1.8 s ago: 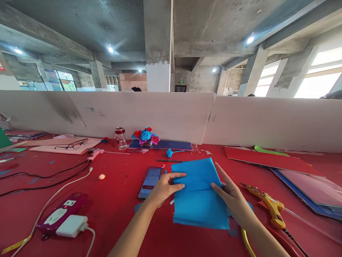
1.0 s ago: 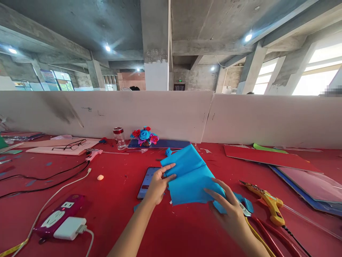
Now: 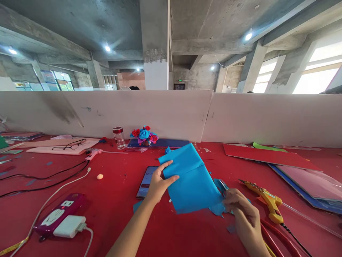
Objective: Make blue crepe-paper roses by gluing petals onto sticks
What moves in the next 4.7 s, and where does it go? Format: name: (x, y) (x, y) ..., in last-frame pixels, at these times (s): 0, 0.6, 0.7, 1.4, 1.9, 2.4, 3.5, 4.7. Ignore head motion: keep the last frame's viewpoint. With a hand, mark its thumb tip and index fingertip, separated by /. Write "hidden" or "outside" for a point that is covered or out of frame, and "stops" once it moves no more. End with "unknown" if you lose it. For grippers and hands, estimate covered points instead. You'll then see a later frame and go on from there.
blue crepe-paper sheet: (191, 180) (197, 204) (196, 206) (195, 203) (197, 197) (202, 213) (196, 201) (196, 174)
left hand: (178, 175)/(172, 161) (177, 173)/(176, 162) (176, 171)/(173, 161) (185, 185)/(186, 178) (184, 182)/(184, 171) (179, 177)/(179, 171) (181, 185)/(185, 179) (180, 177)/(178, 169)
right hand: (228, 202)/(226, 206) (216, 192)/(214, 197) (216, 192)/(214, 199) (214, 191)/(216, 199) (217, 192)/(212, 189) (219, 193)/(213, 188) (215, 194)/(210, 191) (197, 176)/(199, 170)

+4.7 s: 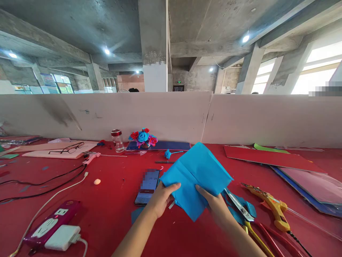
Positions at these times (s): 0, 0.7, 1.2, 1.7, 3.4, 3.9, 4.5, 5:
blue crepe-paper sheet: (197, 178) (196, 184) (197, 188) (203, 190) (200, 196) (205, 231) (202, 226) (196, 232)
left hand: (180, 182)/(178, 173) (185, 192)/(185, 181) (187, 196)/(190, 189) (192, 205)/(200, 185) (181, 189)/(182, 186) (190, 219)/(192, 209) (182, 222)/(180, 214) (177, 212)/(181, 219)
right hand: (197, 181)/(200, 173) (198, 183)/(200, 178) (197, 184)/(201, 181) (201, 183)/(200, 180) (226, 168)/(218, 163) (202, 220)/(186, 190) (205, 208)/(193, 195) (199, 226)/(188, 221)

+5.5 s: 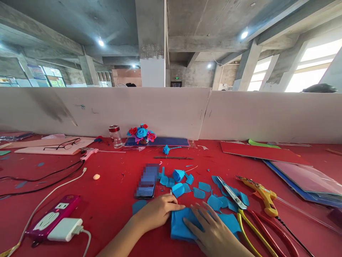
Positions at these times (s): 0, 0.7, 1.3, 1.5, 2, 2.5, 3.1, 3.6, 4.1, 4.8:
blue crepe-paper sheet: (193, 223) (197, 198) (195, 213) (195, 210) (194, 207) (192, 199) (181, 179) (183, 184) (183, 183) (187, 190)
left hand: (173, 208)/(188, 207) (182, 205)/(187, 189) (173, 205)/(183, 204) (171, 209)/(184, 206) (172, 203)/(183, 199) (171, 194)/(180, 191) (172, 194)/(177, 185) (183, 198)/(186, 186) (180, 186)/(185, 182) (184, 196)/(178, 175)
right hand: (191, 232)/(185, 219) (222, 197)/(221, 177) (210, 192)/(204, 197) (215, 192)/(207, 194) (224, 189)/(211, 180) (211, 178)/(207, 175) (199, 188)/(188, 181) (182, 192)/(183, 194) (188, 184)/(181, 184) (189, 184)/(187, 193)

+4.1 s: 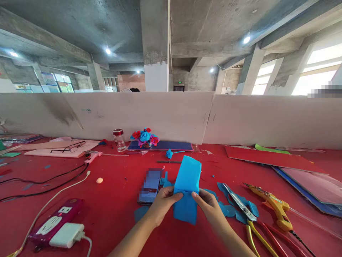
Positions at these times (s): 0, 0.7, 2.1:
blue crepe-paper sheet: (187, 189) (192, 197) (186, 205)
left hand: (184, 193)/(189, 188) (188, 203)/(182, 180) (188, 200)/(194, 192)
right hand: (192, 191)/(185, 191) (194, 190)/(192, 200) (187, 201)/(190, 196)

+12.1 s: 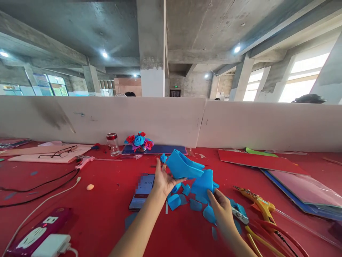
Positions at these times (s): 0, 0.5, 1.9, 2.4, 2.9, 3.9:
blue crepe-paper sheet: (203, 186) hidden (191, 197) (181, 187) (191, 191) (187, 186)
folded blue crepe-paper piece: (183, 166) (183, 165) hidden (186, 151) stops
left hand: (163, 159)/(171, 160) (181, 158)/(172, 152) (190, 201)/(192, 189) (181, 195)/(181, 180) (182, 191)/(177, 177) (176, 182)/(179, 185)

